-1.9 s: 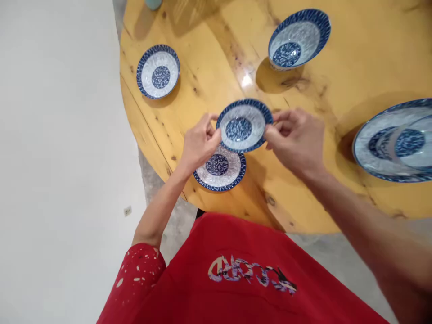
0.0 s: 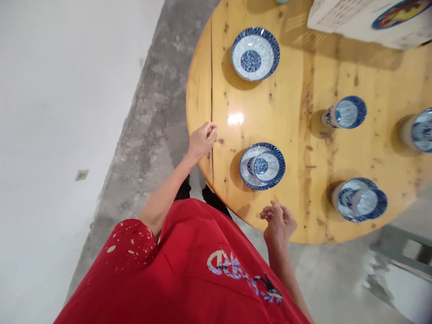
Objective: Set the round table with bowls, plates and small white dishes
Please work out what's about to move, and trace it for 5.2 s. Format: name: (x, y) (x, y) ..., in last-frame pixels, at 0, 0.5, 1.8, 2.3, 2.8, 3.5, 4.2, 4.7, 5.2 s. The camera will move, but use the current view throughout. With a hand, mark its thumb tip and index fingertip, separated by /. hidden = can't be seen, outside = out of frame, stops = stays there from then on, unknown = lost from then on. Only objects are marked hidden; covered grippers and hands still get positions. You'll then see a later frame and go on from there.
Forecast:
blue-and-white patterned bowl: (346, 113) (346, 113) (346, 113) (346, 113) (346, 113) (346, 113) (347, 113) (356, 100) (343, 79)
left hand: (213, 131)/(218, 131) (188, 214)/(189, 219) unknown
right hand: (273, 202)/(271, 205) (253, 199)/(249, 197) (164, 137)/(168, 142) (183, 116)/(184, 125) (258, 82)/(248, 93) (299, 109)/(298, 109) (340, 118)/(334, 117) unknown

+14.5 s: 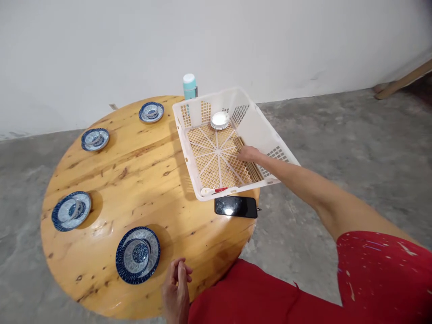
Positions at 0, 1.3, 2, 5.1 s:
bunch of wooden chopsticks: (248, 158) (241, 163) (241, 165) hidden
left hand: (183, 262)/(185, 261) (174, 254)/(178, 255) (174, 260)/(177, 261) (215, 239)/(200, 218)
right hand: (236, 157)/(240, 153) (233, 160)/(239, 157) (230, 165)/(236, 155) unknown

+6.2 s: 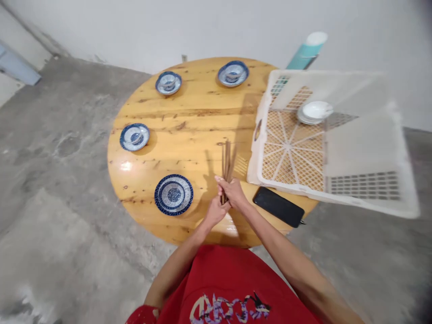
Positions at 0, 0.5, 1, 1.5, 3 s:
bunch of wooden chopsticks: (226, 171) (238, 158) (350, 138) (332, 141) hidden
left hand: (230, 204)/(227, 205) (247, 182)/(250, 182) (292, 171)/(291, 177) (260, 155)/(267, 162) (229, 191)/(228, 196)
right hand: (213, 177)/(220, 188) (230, 174)/(231, 168) (338, 124)/(319, 145) (317, 124)/(304, 147) unknown

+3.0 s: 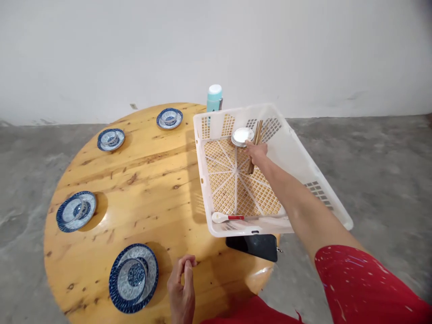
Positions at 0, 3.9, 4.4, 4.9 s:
stack of small white dishes: (242, 137) (240, 171) (241, 170) (253, 143)
left hand: (189, 260)/(194, 261) (233, 174)/(231, 171) unknown

